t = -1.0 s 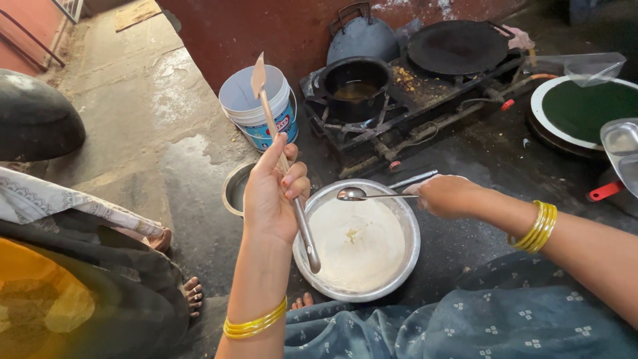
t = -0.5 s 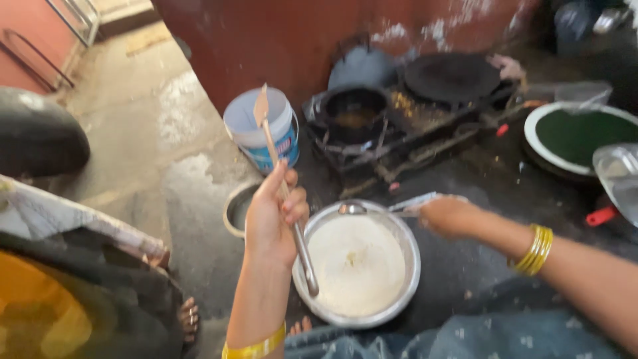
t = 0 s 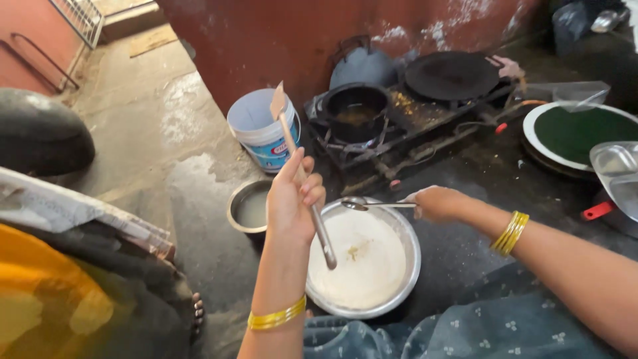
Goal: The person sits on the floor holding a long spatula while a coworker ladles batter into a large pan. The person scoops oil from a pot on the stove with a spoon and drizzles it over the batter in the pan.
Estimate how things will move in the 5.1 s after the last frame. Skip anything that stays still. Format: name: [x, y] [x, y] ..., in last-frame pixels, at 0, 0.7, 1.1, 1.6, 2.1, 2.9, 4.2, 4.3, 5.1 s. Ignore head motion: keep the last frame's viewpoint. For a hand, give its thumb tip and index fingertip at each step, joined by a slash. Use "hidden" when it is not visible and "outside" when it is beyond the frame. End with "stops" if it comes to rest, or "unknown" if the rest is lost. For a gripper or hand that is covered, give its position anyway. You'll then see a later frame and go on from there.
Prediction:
long metal spatula: [302, 177] [293, 176] [295, 177] [290, 178] [294, 175] [290, 176] [314, 173] [314, 173] [302, 175]
steel spoon: [380, 204] [375, 201] [365, 194] [372, 206] [373, 200] [369, 200] [365, 200] [365, 200] [371, 205]
left hand: [296, 152]/[301, 159] [286, 149]/[291, 159] [288, 149]/[294, 159] [283, 151]/[290, 161] [284, 149]/[290, 159] [282, 148]/[288, 158] [308, 146]/[311, 152] [309, 146]/[311, 153] [295, 149]/[299, 158]
right hand: [418, 213]/[404, 207] [417, 210]/[404, 202] [417, 207]/[399, 200] [420, 210]/[404, 205] [415, 210]/[404, 205] [415, 210]/[401, 202] [399, 209]/[387, 200] [400, 209]/[387, 200] [410, 209]/[393, 205]

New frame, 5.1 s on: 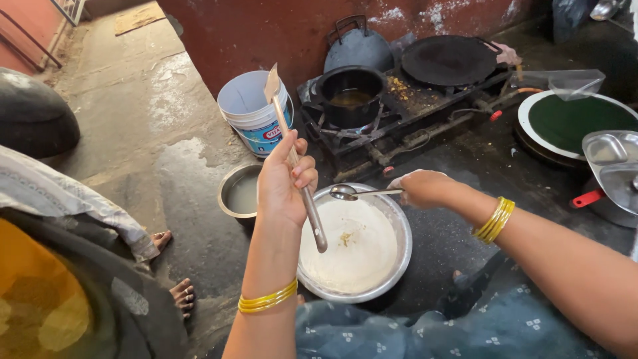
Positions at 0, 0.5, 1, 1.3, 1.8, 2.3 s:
long metal spatula: [297, 160] [288, 162] [283, 157] [273, 164] [249, 189] [239, 216]
steel spoon: [367, 192] [369, 194] [370, 196] [371, 195] [372, 203] [403, 205]
left hand: [290, 132]/[294, 141] [280, 135]/[286, 145] [273, 132]/[279, 139] [265, 136]/[273, 145] [244, 164]/[247, 168] [235, 191]/[240, 201]
right hand: [406, 197]/[389, 193] [407, 197]/[391, 193] [408, 198]/[392, 193] [409, 196]/[391, 191] [414, 207]/[396, 196] [445, 207]/[424, 196]

